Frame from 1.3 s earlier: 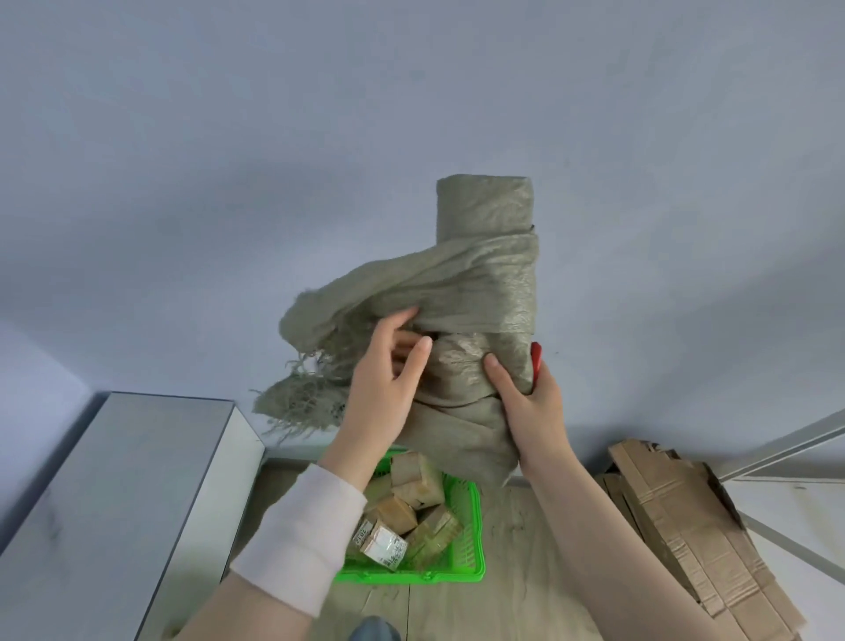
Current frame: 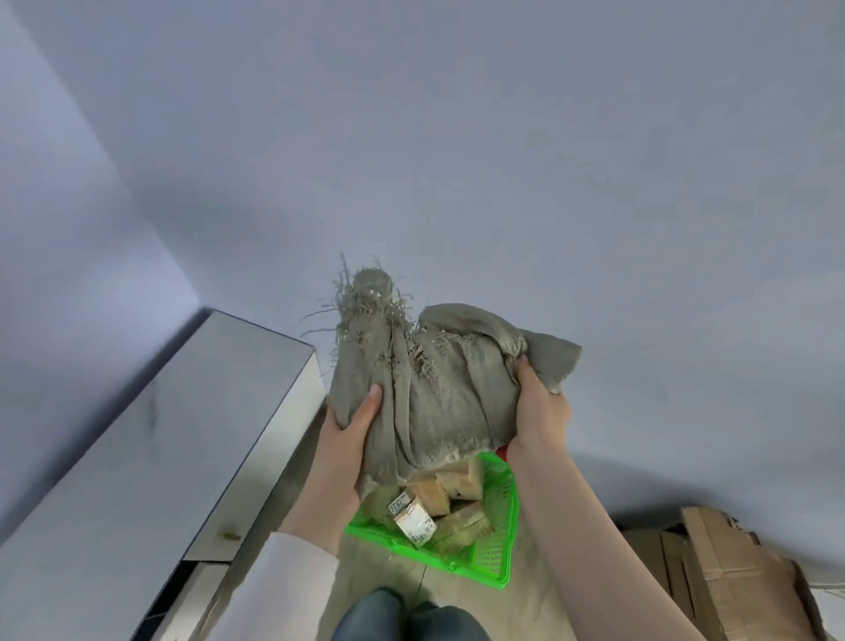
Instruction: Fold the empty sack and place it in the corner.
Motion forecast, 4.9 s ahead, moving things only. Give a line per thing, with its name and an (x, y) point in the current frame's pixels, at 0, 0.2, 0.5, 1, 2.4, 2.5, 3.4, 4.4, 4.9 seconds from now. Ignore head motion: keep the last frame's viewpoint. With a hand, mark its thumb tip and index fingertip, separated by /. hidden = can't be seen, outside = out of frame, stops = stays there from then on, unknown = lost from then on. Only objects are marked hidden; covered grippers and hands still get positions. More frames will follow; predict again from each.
gray-green woven sack: (436, 386) (398, 390) (335, 438) outside hidden hidden hidden hidden hidden
red utility knife: (504, 449) (498, 449) (423, 562) outside hidden hidden hidden hidden hidden
left hand: (390, 387)/(368, 377) (352, 393)/(344, 382) (274, 472)/(252, 466) outside unknown
right hand: (514, 351)/(511, 368) (449, 363)/(443, 382) (397, 382)/(416, 375) outside unknown

